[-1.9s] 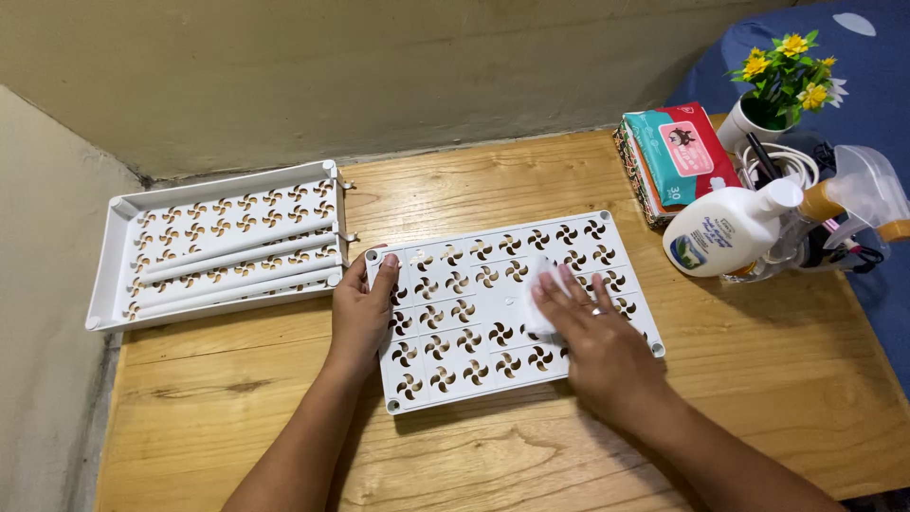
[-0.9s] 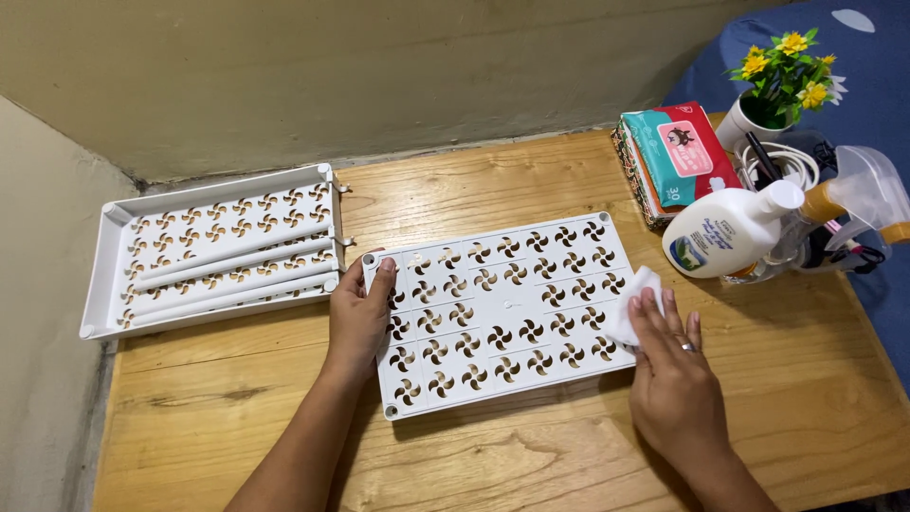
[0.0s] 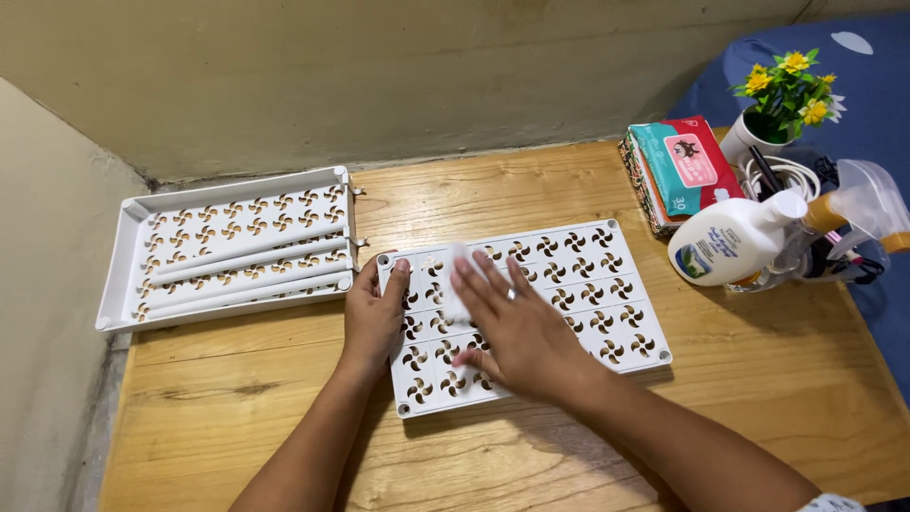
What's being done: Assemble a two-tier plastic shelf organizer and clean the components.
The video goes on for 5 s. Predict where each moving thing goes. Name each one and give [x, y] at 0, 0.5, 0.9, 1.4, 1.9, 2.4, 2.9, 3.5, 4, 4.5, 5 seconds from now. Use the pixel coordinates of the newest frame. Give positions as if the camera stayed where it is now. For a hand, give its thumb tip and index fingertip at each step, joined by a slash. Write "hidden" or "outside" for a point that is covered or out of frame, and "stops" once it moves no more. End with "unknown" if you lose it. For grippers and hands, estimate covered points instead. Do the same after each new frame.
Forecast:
white cleaning wipe: [458, 284] [428, 296] [412, 345] [398, 264] [409, 373] [411, 268] [584, 232] [415, 329] [576, 235] [506, 282] [532, 313]
left hand: [404, 263]/[410, 260] [380, 257]/[406, 258] [375, 260]/[403, 258] [379, 262]/[402, 247] [379, 257]/[405, 252] [377, 261]/[403, 253] [376, 263]/[406, 263] [377, 262]/[408, 268] [376, 260]/[407, 268] [387, 257]/[408, 265] [388, 257]/[408, 261]
right hand: [449, 358]/[455, 271] [424, 366]/[422, 282] [415, 420]/[404, 327] [395, 332]/[393, 255] [415, 458]/[407, 362] [405, 340]/[407, 258] [558, 286]/[585, 224] [410, 414]/[412, 317] [550, 293]/[577, 224] [500, 337]/[504, 265] [526, 363]/[531, 296]

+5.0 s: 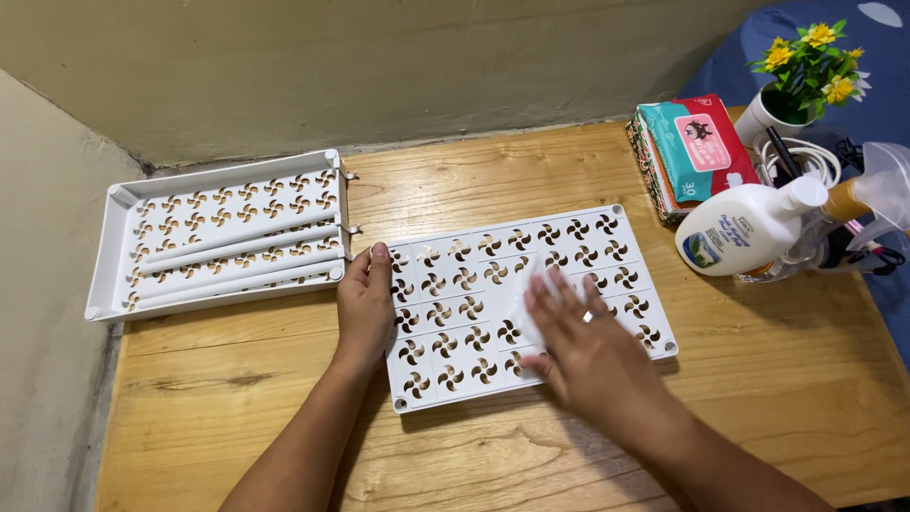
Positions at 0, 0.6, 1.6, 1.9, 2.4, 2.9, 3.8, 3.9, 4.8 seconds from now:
white perforated plastic tray: [520, 306] [523, 301] [526, 303] [525, 302] [544, 257] [539, 263] [512, 268] [511, 266] [501, 266]
white cleaning wipe: [528, 306] [530, 311] [617, 231] [665, 227] [725, 224] [705, 251] [667, 302] [668, 303] [585, 342]
left hand: [380, 247]/[402, 251] [383, 246]/[405, 254] [386, 248]/[400, 245] [372, 254]/[388, 236] [380, 308]/[361, 256] [376, 318]/[383, 288] [390, 356]/[400, 341] [389, 355]/[399, 344] [388, 307]/[368, 285]
right hand: [521, 357]/[527, 288] [533, 347]/[536, 295] [610, 253]/[633, 212] [646, 241]/[666, 202] [709, 251]/[730, 199] [700, 257]/[708, 224] [669, 314]/[648, 285] [671, 316]/[647, 286] [594, 340]/[568, 312]

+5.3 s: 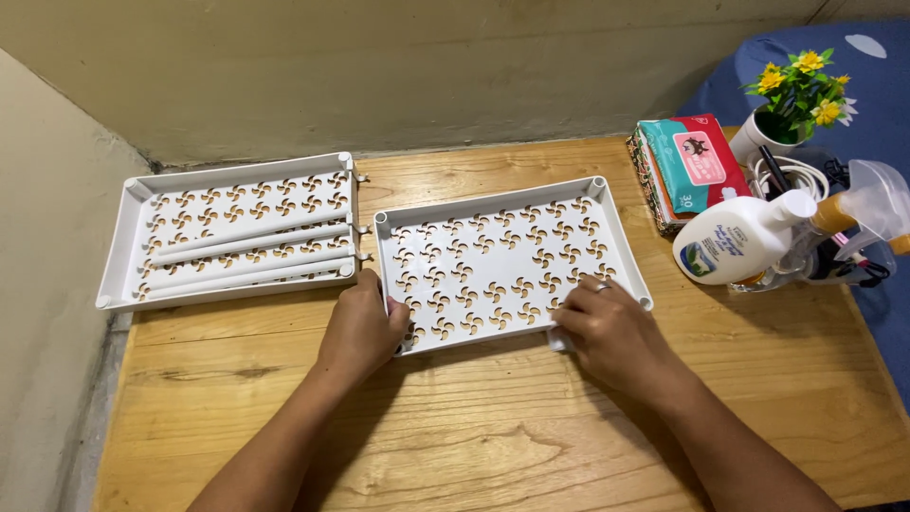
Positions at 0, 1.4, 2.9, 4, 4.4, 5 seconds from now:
white perforated plastic tray: [508, 265] [513, 267] [512, 274] [521, 292] stops
white cleaning wipe: [559, 338] [585, 340] [619, 338] [436, 238] [423, 241] [586, 211]
left hand: [396, 302]/[378, 293] [398, 302]/[377, 245] [401, 305]/[385, 256] [401, 281]/[391, 252] stops
right hand: [551, 334]/[558, 324] [585, 340]/[583, 322] [616, 330]/[605, 319] [427, 239]/[434, 231] [423, 234]/[428, 228] [591, 221]/[583, 203]

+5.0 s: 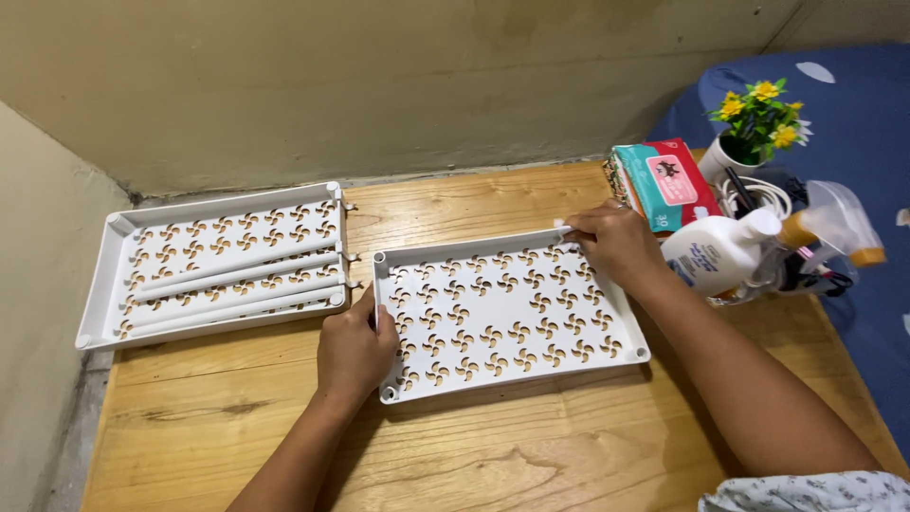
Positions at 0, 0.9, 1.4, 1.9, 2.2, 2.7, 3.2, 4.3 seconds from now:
white cleaning wipe: [564, 229] [629, 284] [635, 283] [642, 281] stops
white plastic tube: [239, 265] [239, 265] [239, 265] [239, 265] [248, 248] [247, 255] [250, 224] [671, 160]
left hand: [384, 308]/[379, 278] [379, 309]/[371, 291] [334, 281]/[330, 305] [220, 266]/[217, 260] [243, 259]/[247, 242] [243, 255]/[246, 247] [227, 232]/[227, 219] [499, 324]/[493, 277]
right hand: [570, 239]/[562, 222] [641, 298]/[624, 274] [631, 288]/[616, 266] [607, 289]/[600, 264] [602, 292]/[595, 267] [598, 292]/[588, 266] [595, 290]/[589, 264] [649, 161]/[628, 169]

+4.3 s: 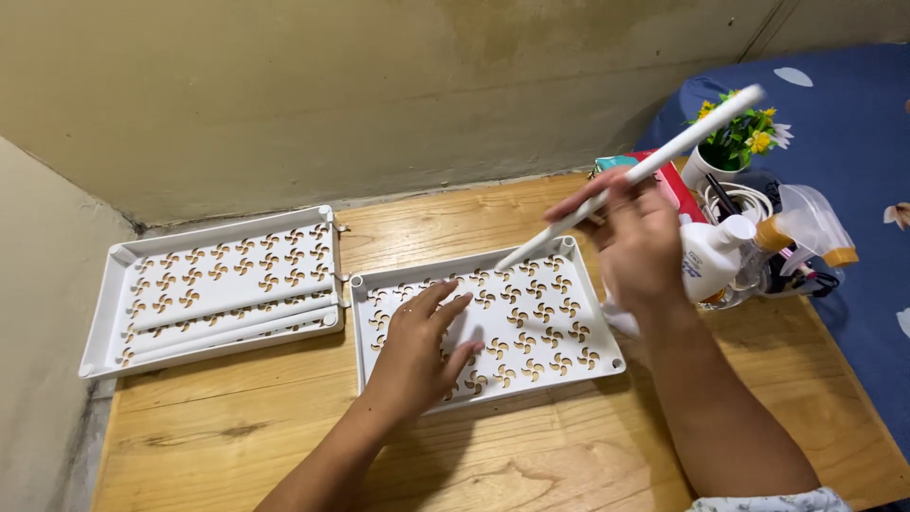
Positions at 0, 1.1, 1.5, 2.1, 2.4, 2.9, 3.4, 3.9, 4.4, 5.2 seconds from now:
white plastic tube: [628, 179] [647, 148] [609, 150] [616, 156] stops
white plastic tube: [232, 306] [232, 306] [232, 306] [232, 306] [232, 306] [232, 306] [232, 306] [232, 306] [233, 293] [191, 217]
left hand: [476, 346]/[468, 298] [473, 380]/[464, 302] [473, 381]/[464, 305] [474, 377]/[466, 304] [476, 376]/[467, 305] [476, 376]/[464, 305] [464, 351]/[454, 299] [283, 277]/[276, 248] [237, 298]/[245, 275] [194, 234]/[183, 213]
right hand: [610, 180]/[590, 189] [632, 151]/[619, 163] [590, 164]/[582, 178] [612, 175]/[583, 187] [609, 176]/[578, 181] [593, 187]/[573, 189] [610, 240]/[626, 213] [558, 311]/[548, 296] stops

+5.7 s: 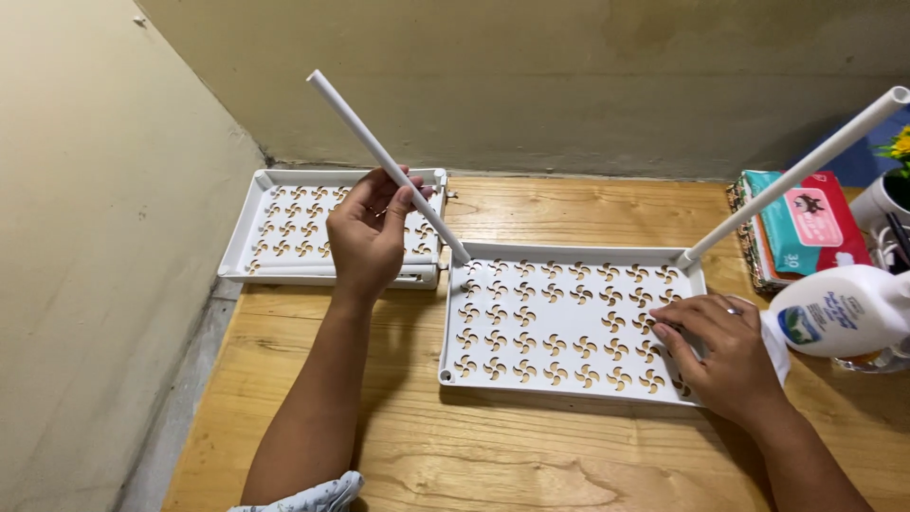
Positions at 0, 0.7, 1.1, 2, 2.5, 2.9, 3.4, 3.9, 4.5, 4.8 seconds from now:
white plastic tube: [390, 166] [418, 174] [439, 169] [433, 180] stops
white plastic tube: [346, 262] [346, 262] [346, 262] [346, 262] [346, 262] [344, 264] [343, 253] [293, 187] [459, 280] [597, 327]
left hand: [405, 189]/[404, 168] [429, 202]/[436, 177] [435, 205]/[452, 175] [436, 212]/[450, 194] [376, 258]/[378, 245] [382, 265]/[380, 257] [377, 249]/[378, 240] [290, 177]/[281, 158] [435, 277]/[432, 250] [557, 322]/[562, 297]
right hand: [659, 333]/[656, 318] [656, 332]/[653, 316] [653, 330]/[649, 314] [653, 336]/[648, 322] [651, 338]/[649, 325] [651, 338]/[648, 323] [652, 341]/[648, 324] [655, 342]/[651, 323] [661, 350]/[654, 329] [629, 381]/[626, 352]

